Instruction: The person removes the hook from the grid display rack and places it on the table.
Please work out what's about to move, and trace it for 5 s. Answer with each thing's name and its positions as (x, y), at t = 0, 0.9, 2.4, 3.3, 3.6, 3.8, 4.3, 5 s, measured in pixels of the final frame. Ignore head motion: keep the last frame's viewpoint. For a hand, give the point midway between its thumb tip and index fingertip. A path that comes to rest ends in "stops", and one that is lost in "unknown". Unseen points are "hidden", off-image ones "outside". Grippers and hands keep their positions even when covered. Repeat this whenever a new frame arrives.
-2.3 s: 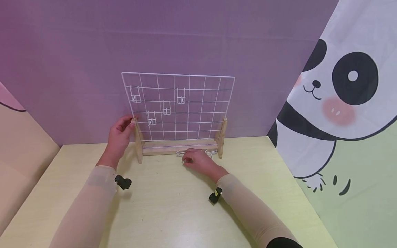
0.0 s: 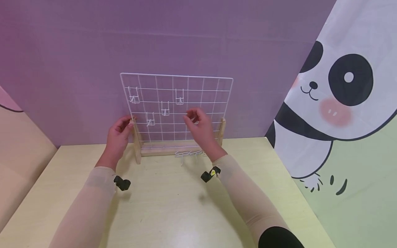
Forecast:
white wire hook: (180, 99) (180, 99) (180, 95) (183, 101) (183, 105) (184, 110) (183, 115) (176, 127)
right hand: (180, 116) (176, 103) (178, 96) (182, 103) (184, 106) (184, 108) (183, 113) (174, 125)

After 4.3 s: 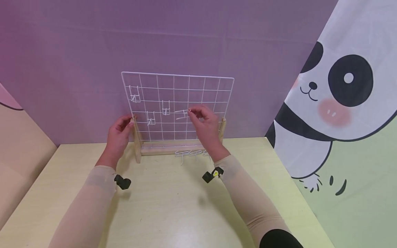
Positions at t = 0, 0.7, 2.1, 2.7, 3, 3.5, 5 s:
white wire hook: (183, 114) (176, 126) (167, 144) (164, 149) (164, 151) (165, 154) (166, 157)
right hand: (183, 112) (175, 124) (164, 142) (162, 148) (161, 151) (162, 154) (163, 158)

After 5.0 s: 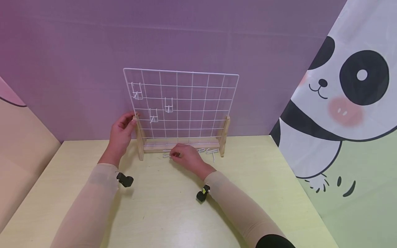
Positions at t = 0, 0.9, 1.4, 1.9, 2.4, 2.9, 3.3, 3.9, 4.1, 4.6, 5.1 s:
right hand: (166, 156) (166, 159) (165, 160) (166, 159) (166, 152) (168, 125) (165, 114) (164, 112) (163, 112) (162, 111) (163, 107)

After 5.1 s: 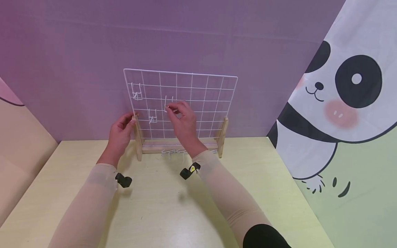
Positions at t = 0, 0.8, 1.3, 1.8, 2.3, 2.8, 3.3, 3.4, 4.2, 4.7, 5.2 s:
white wire hook: (169, 105) (169, 102) (170, 107) (170, 115) (168, 122) (164, 129) (159, 135) (158, 136) (153, 143) (151, 147) (150, 150)
right hand: (162, 108) (163, 105) (165, 108) (166, 117) (165, 124) (162, 130) (157, 135) (156, 137) (151, 144) (149, 146) (149, 150)

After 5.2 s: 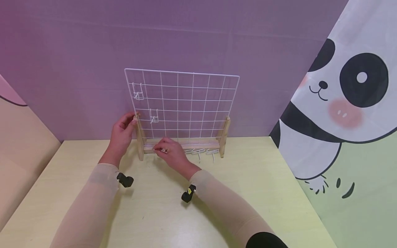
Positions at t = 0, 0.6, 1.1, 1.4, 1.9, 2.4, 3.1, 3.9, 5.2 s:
right hand: (151, 150) (149, 153) (150, 155) (150, 157) (150, 160) (150, 162) (150, 162) (152, 156) (146, 124)

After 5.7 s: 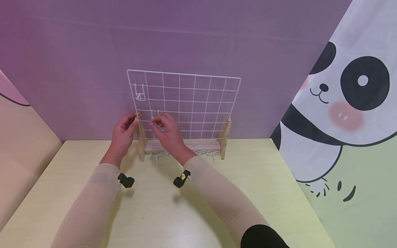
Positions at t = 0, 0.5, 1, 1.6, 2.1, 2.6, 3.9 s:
white wire hook: (155, 118) (156, 119) (156, 117) (157, 117) (163, 128) (176, 135) (200, 148)
right hand: (148, 124) (148, 122) (149, 119) (150, 120) (158, 131) (172, 138) (197, 148)

